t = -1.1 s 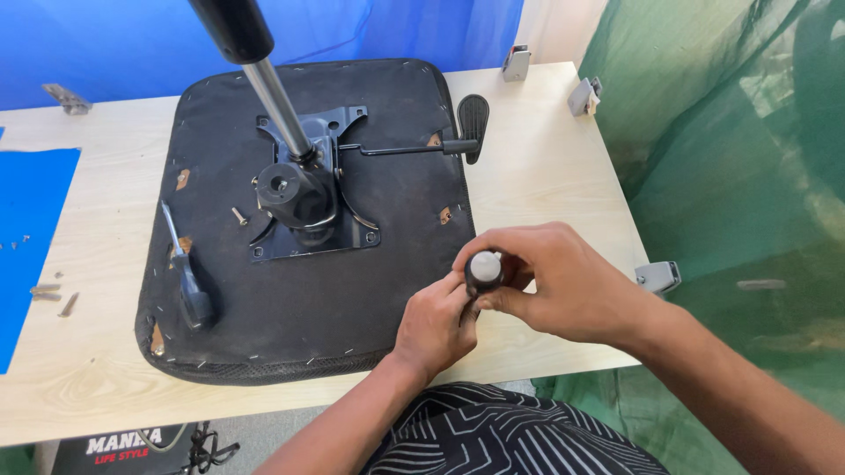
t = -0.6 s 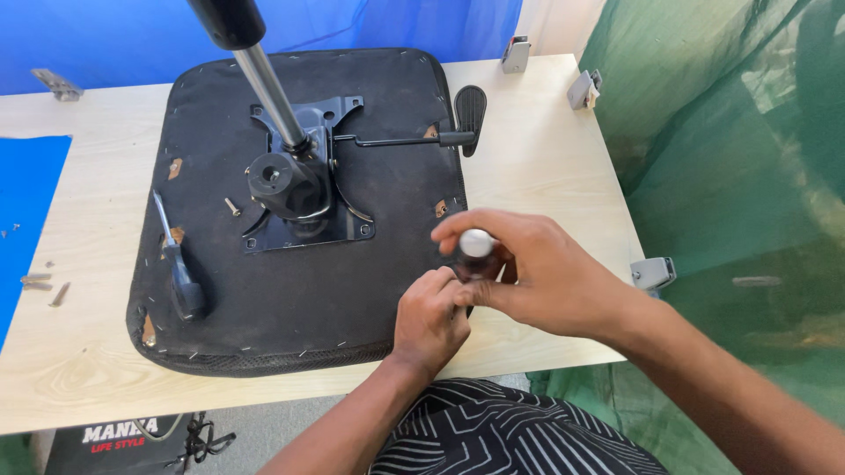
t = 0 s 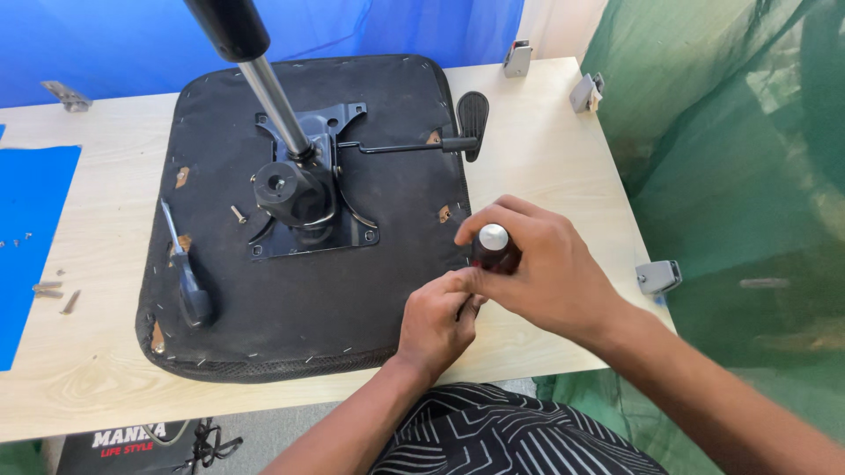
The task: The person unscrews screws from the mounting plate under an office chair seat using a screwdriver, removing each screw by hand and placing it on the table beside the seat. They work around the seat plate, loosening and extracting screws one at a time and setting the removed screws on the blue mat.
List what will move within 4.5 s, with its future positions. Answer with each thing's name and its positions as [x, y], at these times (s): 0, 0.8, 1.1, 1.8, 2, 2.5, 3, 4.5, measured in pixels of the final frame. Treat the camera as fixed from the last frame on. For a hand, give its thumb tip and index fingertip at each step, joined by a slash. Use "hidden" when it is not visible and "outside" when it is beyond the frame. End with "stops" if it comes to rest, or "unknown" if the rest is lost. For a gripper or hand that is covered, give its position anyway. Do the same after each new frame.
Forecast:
right hand: [467, 276]/[468, 240] [472, 284]/[479, 240] [473, 291]/[476, 252] [474, 281]/[489, 252] [464, 279]/[495, 249] [472, 279]/[488, 253] [473, 285]/[475, 256] [468, 270]/[499, 236]

